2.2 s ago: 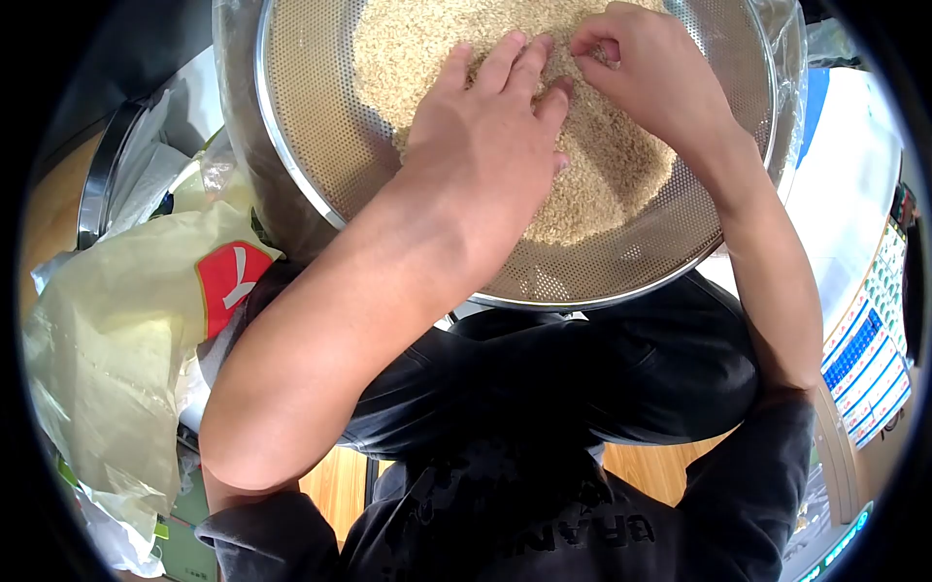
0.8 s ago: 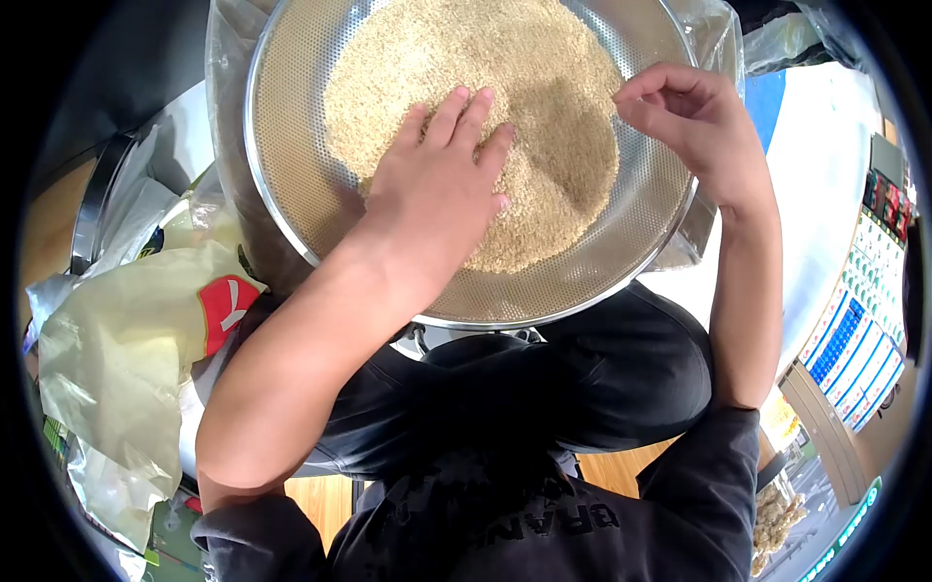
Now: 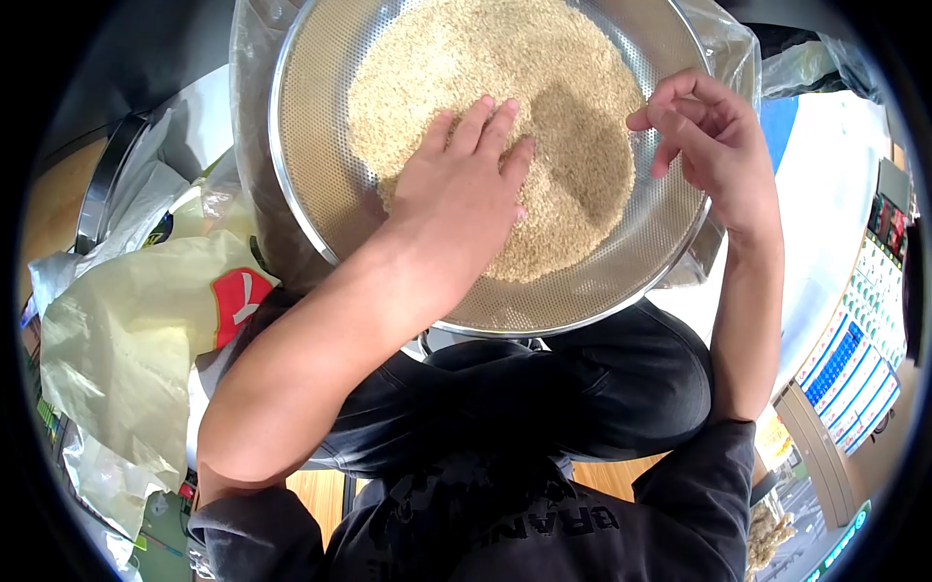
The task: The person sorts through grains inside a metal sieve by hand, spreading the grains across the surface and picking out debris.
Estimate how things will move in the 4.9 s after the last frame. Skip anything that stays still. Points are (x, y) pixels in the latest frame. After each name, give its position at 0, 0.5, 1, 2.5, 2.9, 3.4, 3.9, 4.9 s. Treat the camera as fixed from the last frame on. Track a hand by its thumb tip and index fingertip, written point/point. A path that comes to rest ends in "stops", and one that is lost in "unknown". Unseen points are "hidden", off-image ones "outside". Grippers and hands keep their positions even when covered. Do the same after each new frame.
left hand: (516, 195)/(526, 134) (515, 198)/(523, 136) (517, 201)/(523, 139) (515, 201)/(522, 135) (509, 220)/(518, 155) (534, 244)/(527, 180) (413, 168)/(416, 134) (478, 216)/(475, 171)
right hand: (654, 112)/(649, 107) (634, 118)/(626, 116) (577, 80)/(582, 69) (760, 101)/(752, 100) (746, 126)/(735, 121) (522, 112)/(484, 82) (596, 132)/(563, 120) (540, 91)/(524, 76)

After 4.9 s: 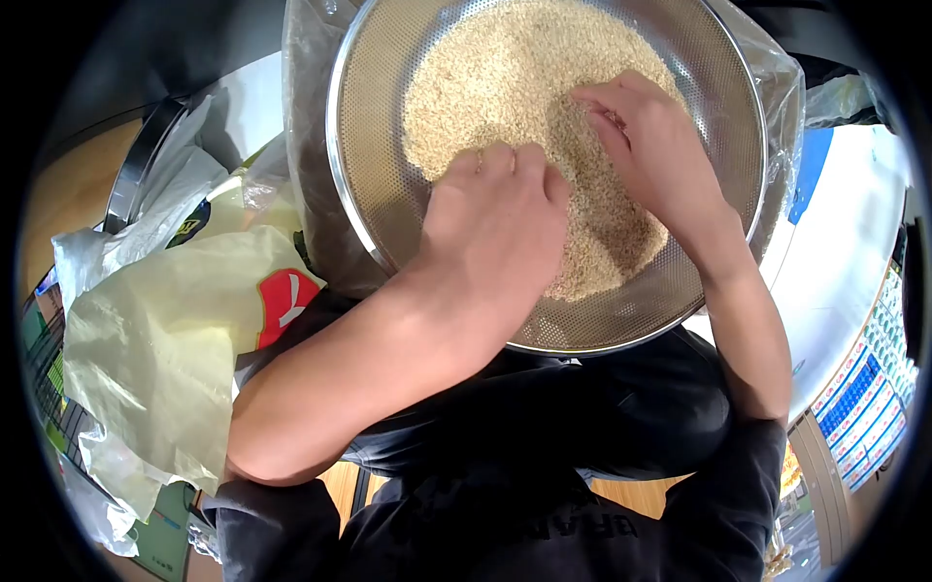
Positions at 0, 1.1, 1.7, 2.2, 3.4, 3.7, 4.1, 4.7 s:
left hand: (533, 234)/(533, 188) (557, 194)/(551, 126) unknown
right hand: (601, 114)/(585, 97) (577, 102)/(580, 94) (576, 101)/(579, 94) (586, 101)/(589, 93) (584, 88)/(586, 84) (584, 90)/(582, 85) (580, 96)/(577, 92) (568, 103)/(567, 92)

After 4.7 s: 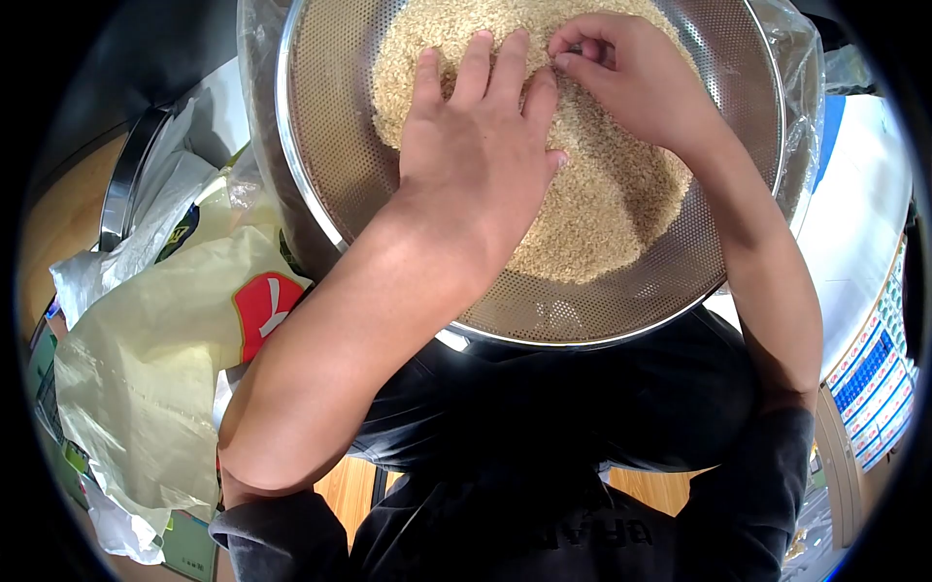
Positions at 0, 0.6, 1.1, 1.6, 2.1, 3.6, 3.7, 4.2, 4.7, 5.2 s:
round metal sieve: (530, 116) (530, 116) (530, 116) (530, 116) (530, 116) (530, 116) (530, 116) (530, 116) (568, 115) (565, 113)
pile of pale grains: (532, 124) (532, 124) (532, 124) (532, 124) (547, 110) (545, 108) (545, 108) (544, 108) (548, 117) (548, 117)
left hand: (552, 140)/(539, 65) (551, 140)/(540, 68) (549, 140)/(539, 69) (548, 140)/(536, 71) (553, 152)/(545, 79) (562, 273)/(588, 225) (560, 285)/(583, 245) (567, 285)/(576, 272) (341, 52)/outside (310, 98)/(280, 79)
right hand: (563, 62)/(562, 52) (578, 55)/(581, 56) (572, 50)/(581, 57) (568, 51)/(571, 55) (782, 74)/(763, 69) (602, 112)/(557, 96) (608, 120)/(568, 107) (650, 191)/(619, 173) (775, 128)/(771, 106) (672, 163)/(671, 151)

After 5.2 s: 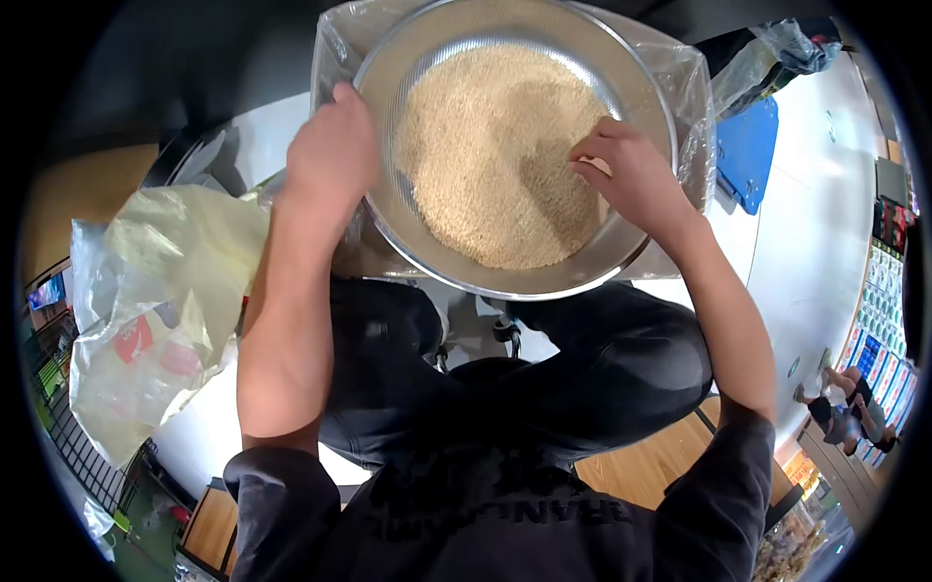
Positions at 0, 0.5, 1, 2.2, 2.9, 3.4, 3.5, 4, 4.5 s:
round metal sieve: (513, 151) (502, 156) (503, 161) (503, 162) (509, 151) (505, 157) (506, 158) (506, 157) (493, 163)
left hand: (356, 125)/(337, 111) (379, 116)/(340, 105) (379, 117)/(337, 100) (387, 122)/(335, 109) (392, 118)/(339, 111) (395, 118)/(341, 112) (397, 120)/(340, 112) (394, 121)/(338, 110) (401, 129)/(349, 123)
right hand: (582, 169)/(581, 162) (575, 163)/(569, 156) (567, 161)/(564, 157) (575, 136)/(570, 145) (589, 134)/(583, 142) (636, 122)/(585, 122) (648, 122)/(599, 115) (532, 205)/(523, 196) (492, 237)/(488, 233)

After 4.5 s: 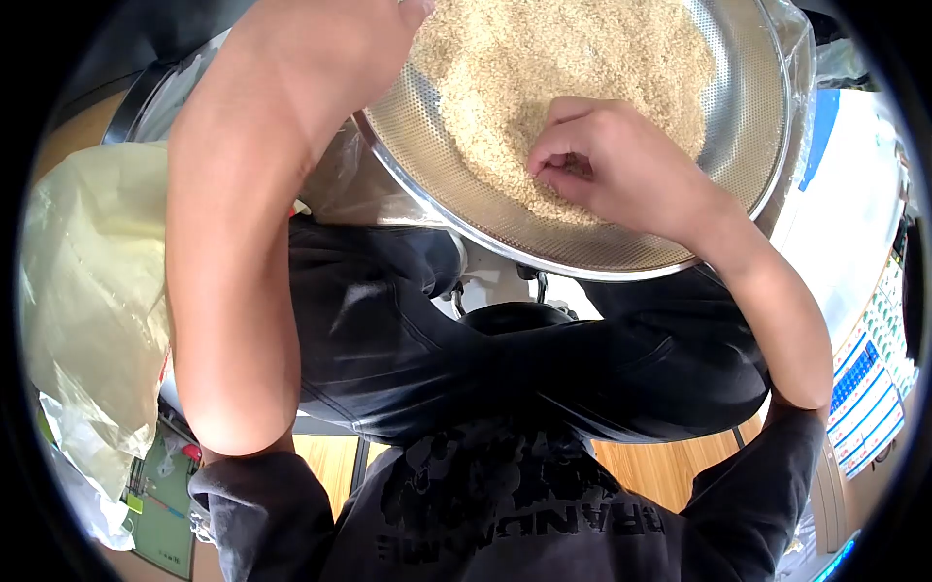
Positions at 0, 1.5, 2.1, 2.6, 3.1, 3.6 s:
round metal sieve: (565, 76) (563, 70) (592, 60) (581, 42) (564, 50) (564, 50)
left hand: (424, 9)/(336, 7) (403, 10)/(329, 3) outside outside (532, 73)/outside (537, 92)/(541, 27)
right hand: (551, 179)/(545, 172) (559, 154)/(560, 148) (813, 139)/(804, 136) outside outside outside

